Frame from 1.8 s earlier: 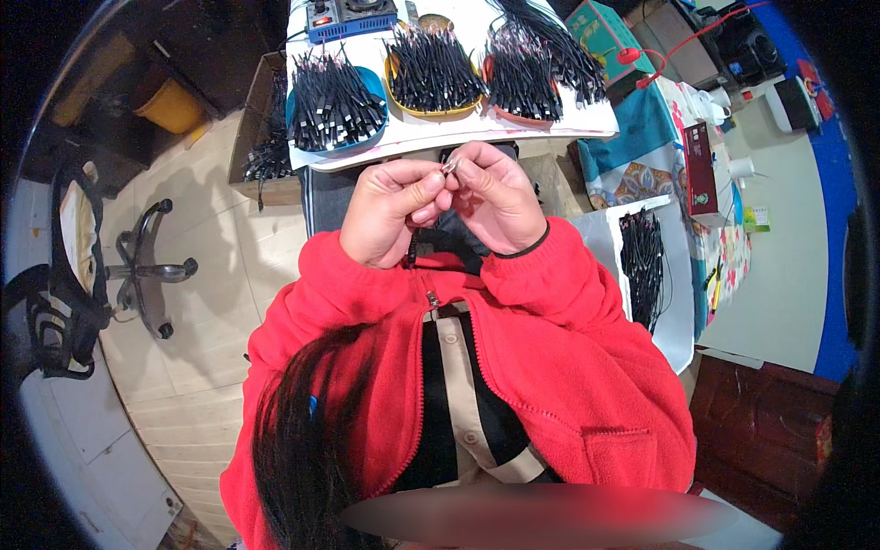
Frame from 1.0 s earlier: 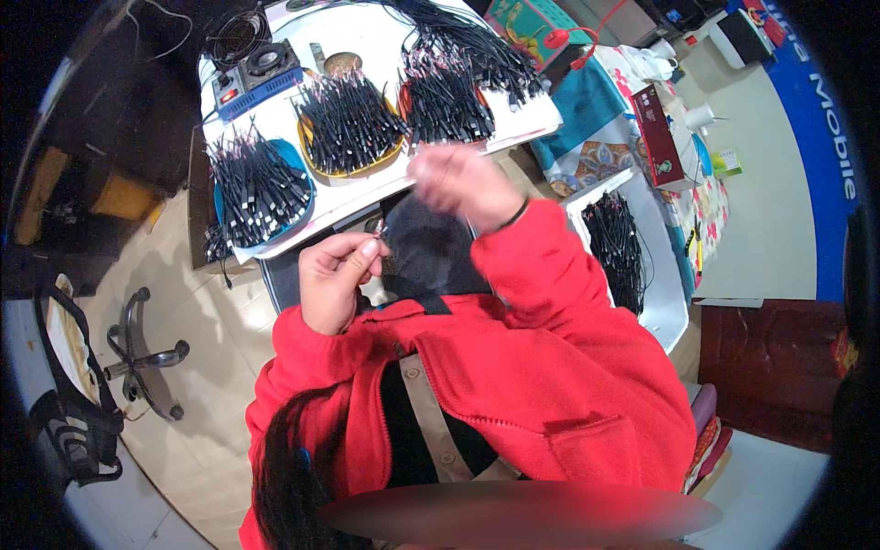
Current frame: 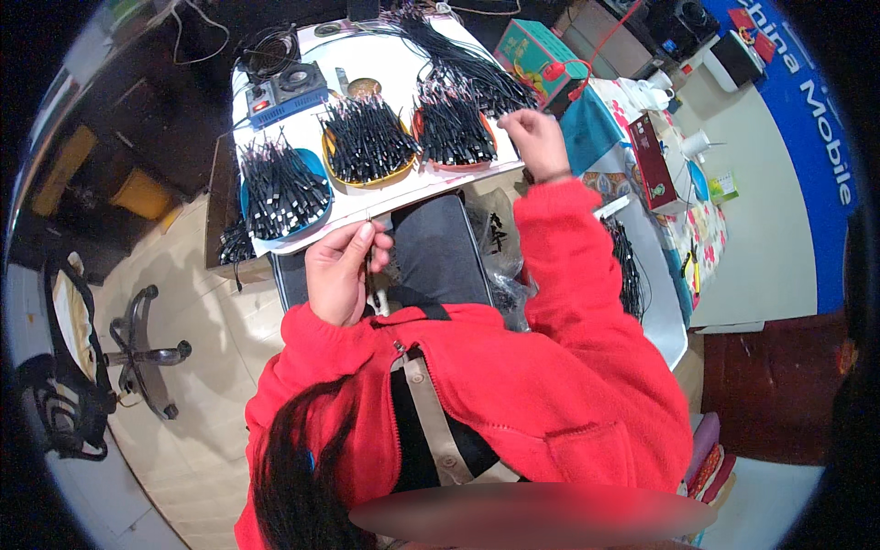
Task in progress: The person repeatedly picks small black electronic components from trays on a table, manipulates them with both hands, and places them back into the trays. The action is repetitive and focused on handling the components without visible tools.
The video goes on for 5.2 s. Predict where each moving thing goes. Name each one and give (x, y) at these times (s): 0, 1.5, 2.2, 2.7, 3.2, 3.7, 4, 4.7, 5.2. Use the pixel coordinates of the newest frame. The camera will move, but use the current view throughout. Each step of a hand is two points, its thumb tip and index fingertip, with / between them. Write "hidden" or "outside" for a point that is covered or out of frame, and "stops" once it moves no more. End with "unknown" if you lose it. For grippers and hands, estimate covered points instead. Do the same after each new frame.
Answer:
bunch of black cables: (370, 247) (394, 241) (408, 248) (394, 235) (422, 209) (342, 185) (368, 196) (423, 242) (423, 247)
short black cable: (500, 129) (404, 231) hidden hidden hidden hidden hidden hidden hidden
long black cable: hidden hidden hidden (496, 94) (464, 215) (398, 237) (423, 204) (435, 235) (429, 243)
left hand: (367, 227)/(381, 224) (392, 242)/(404, 233) (406, 251)/(415, 252) (394, 237)/(403, 243) (421, 171)/(436, 173) (341, 171)/(355, 164) (368, 191)/(381, 185) (412, 242)/(428, 244) (412, 247)/(428, 245)
right hand: (500, 120)/(498, 125) (414, 229)/(404, 224) (441, 177)/(437, 177) (501, 94)/(508, 91) (472, 250)/(474, 249) (399, 252)/(396, 236) (434, 208)/(432, 183) (454, 237)/(450, 213) (447, 239)/(453, 223)

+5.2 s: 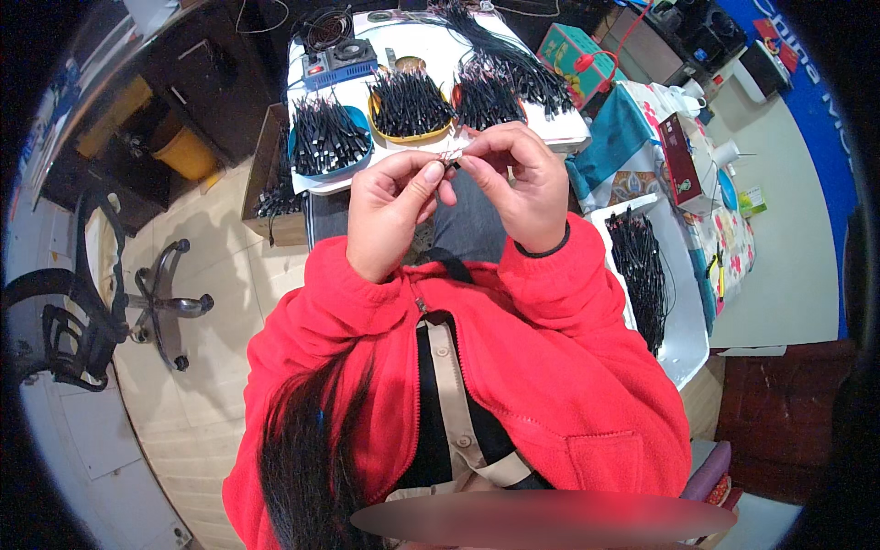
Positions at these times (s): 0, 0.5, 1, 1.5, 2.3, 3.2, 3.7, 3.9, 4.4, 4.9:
bunch of black cables: (447, 168) (448, 182) (451, 184) (452, 195) (451, 198) (432, 209) (443, 221) (449, 222) (441, 212) (449, 223)
left hand: (437, 166)/(452, 169) (440, 181)/(452, 178) (443, 189)/(457, 187) (448, 200)/(463, 206) (446, 202)/(461, 206) (428, 213)/(436, 220) (438, 226)/(447, 233) (445, 230)/(452, 235) (438, 222)/(439, 219) (446, 235)/(446, 224)
right hand: (469, 162)/(475, 149) (478, 165)/(457, 155) (464, 168)/(448, 155) (458, 178)/(446, 154) (459, 182)/(458, 184) (508, 150)/(503, 163) (457, 226)/(461, 208) (462, 221)/(472, 210) (464, 214)/(470, 200) (469, 219)/(461, 218)

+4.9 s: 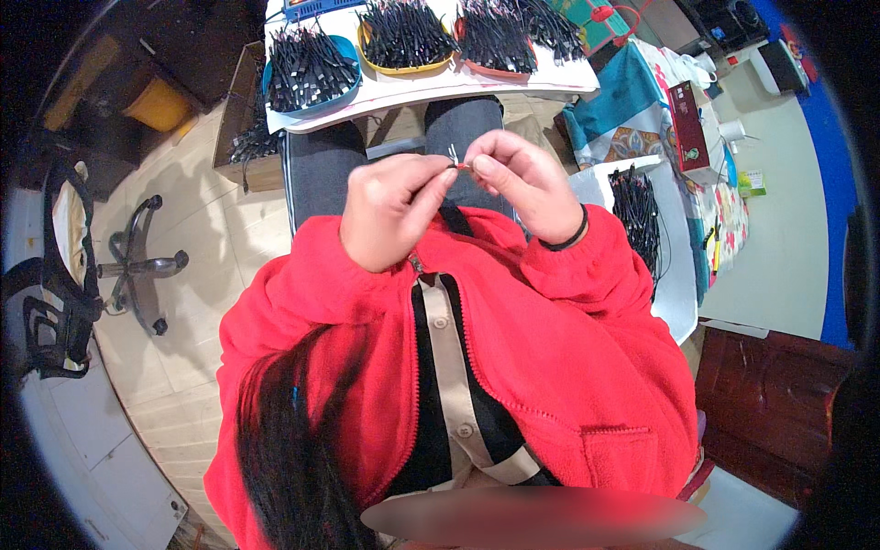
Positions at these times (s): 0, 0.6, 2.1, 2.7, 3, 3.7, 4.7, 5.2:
bunch of black cables: (454, 166) (439, 185) (438, 191) (445, 192) (441, 191) (438, 186) (416, 121) outside
left hand: (449, 180)/(449, 168) (432, 189)/(444, 192) (424, 193)/(429, 192) (437, 191)/(447, 187) (428, 186)/(439, 185) (428, 189)/(438, 179) (411, 121)/(419, 116) outside
right hand: (478, 163)/(467, 161) (474, 187)/(475, 165) (452, 183)/(445, 188) (461, 189)/(474, 182) (471, 185)/(461, 178) (451, 187)/(455, 178) (431, 120)/(431, 117) (398, 153)/(399, 152)

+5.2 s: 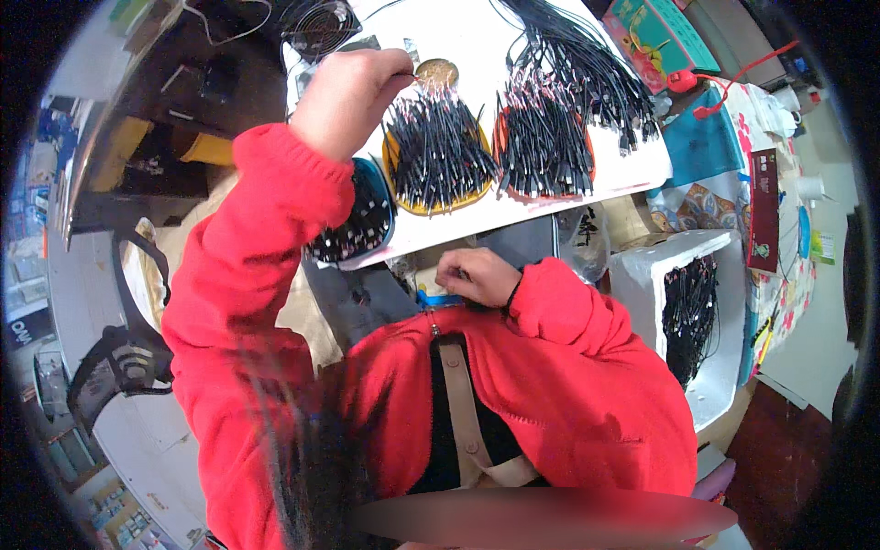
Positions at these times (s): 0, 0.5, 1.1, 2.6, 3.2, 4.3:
bunch of black cables: (410, 78) (421, 73) (435, 76) (341, 68) (319, 123) (693, 294)
left hand: (409, 78)/(409, 73) (423, 76)/(419, 73) (426, 76)/(427, 74) (341, 65)/(339, 61) (327, 124)/(323, 114) (418, 302)/(427, 285)
right hand: (442, 282)/(444, 277) (443, 286)/(447, 283) (442, 287)/(447, 283) (443, 281)/(448, 280) (451, 290)/(454, 283) (697, 281)/(706, 289)

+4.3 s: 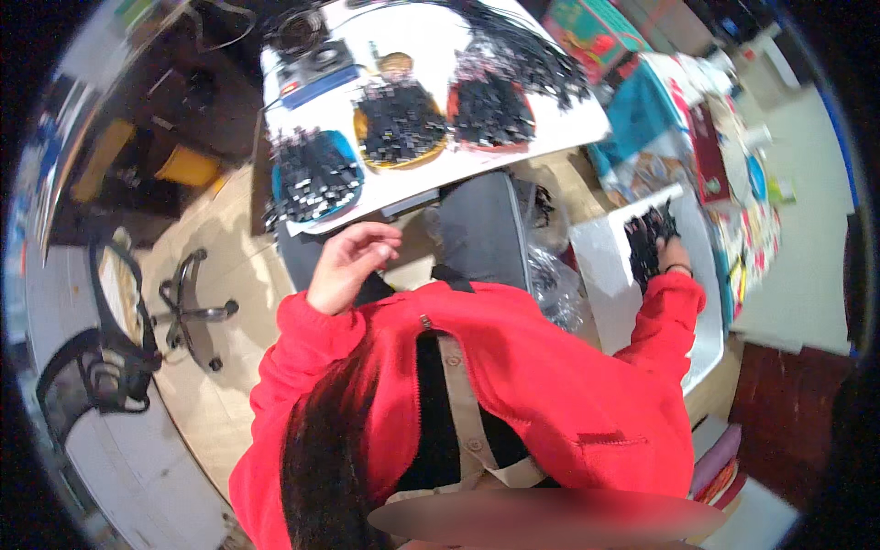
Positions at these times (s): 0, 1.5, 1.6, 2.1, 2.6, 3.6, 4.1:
bunch of black cables: hidden (330, 204) (345, 209) (370, 188) (379, 194) (366, 196) (375, 178)
short black cable: hidden hidden hidden hidden hidden (413, 165) (379, 165)
left hand: (387, 250)/(395, 234) (310, 188)/(325, 173) (326, 188)/(338, 176) (366, 192)/(376, 186) (376, 196)/(381, 185) (355, 163)/(365, 157) (367, 175)/(378, 168)
right hand: (658, 233)/(669, 241) (350, 231)/(355, 237) (362, 225)/(363, 229) (376, 169)/(375, 167) (387, 169)/(379, 171) (414, 165)/(420, 171) (401, 183)/(401, 175)

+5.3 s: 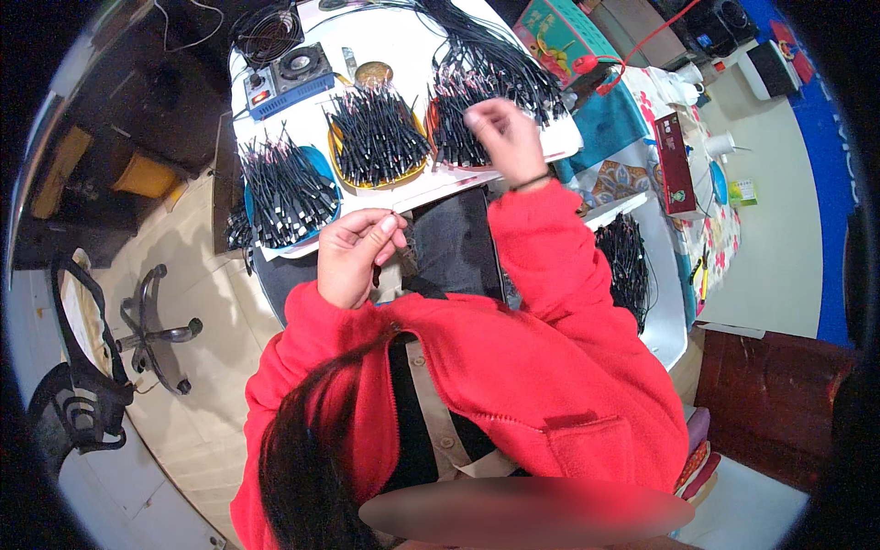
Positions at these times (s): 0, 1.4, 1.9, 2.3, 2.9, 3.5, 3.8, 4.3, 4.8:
bunch of black cables: (381, 254) (366, 204) (395, 223) (401, 225) (406, 241) (396, 245) (398, 241) (403, 227) (352, 261)
long black cable: hidden hidden hidden hidden hidden hidden (511, 44) (534, 58) (372, 293)
left hand: (391, 222)/(402, 221) (366, 207)/(374, 193) (391, 224)/(406, 215) (397, 226)/(411, 219) (403, 244)/(416, 241) (406, 231)/(416, 229) (407, 227)/(416, 225) (405, 210)/(421, 206) (353, 232)/(366, 209)
right hand: (469, 122)/(471, 120) (429, 169)/(419, 161) (416, 214)/(412, 207) (416, 217)/(415, 213) (422, 222)/(414, 220) (461, 140)/(455, 141) (518, 47)/(523, 43) (539, 68)/(546, 69) (391, 303)/(397, 294)

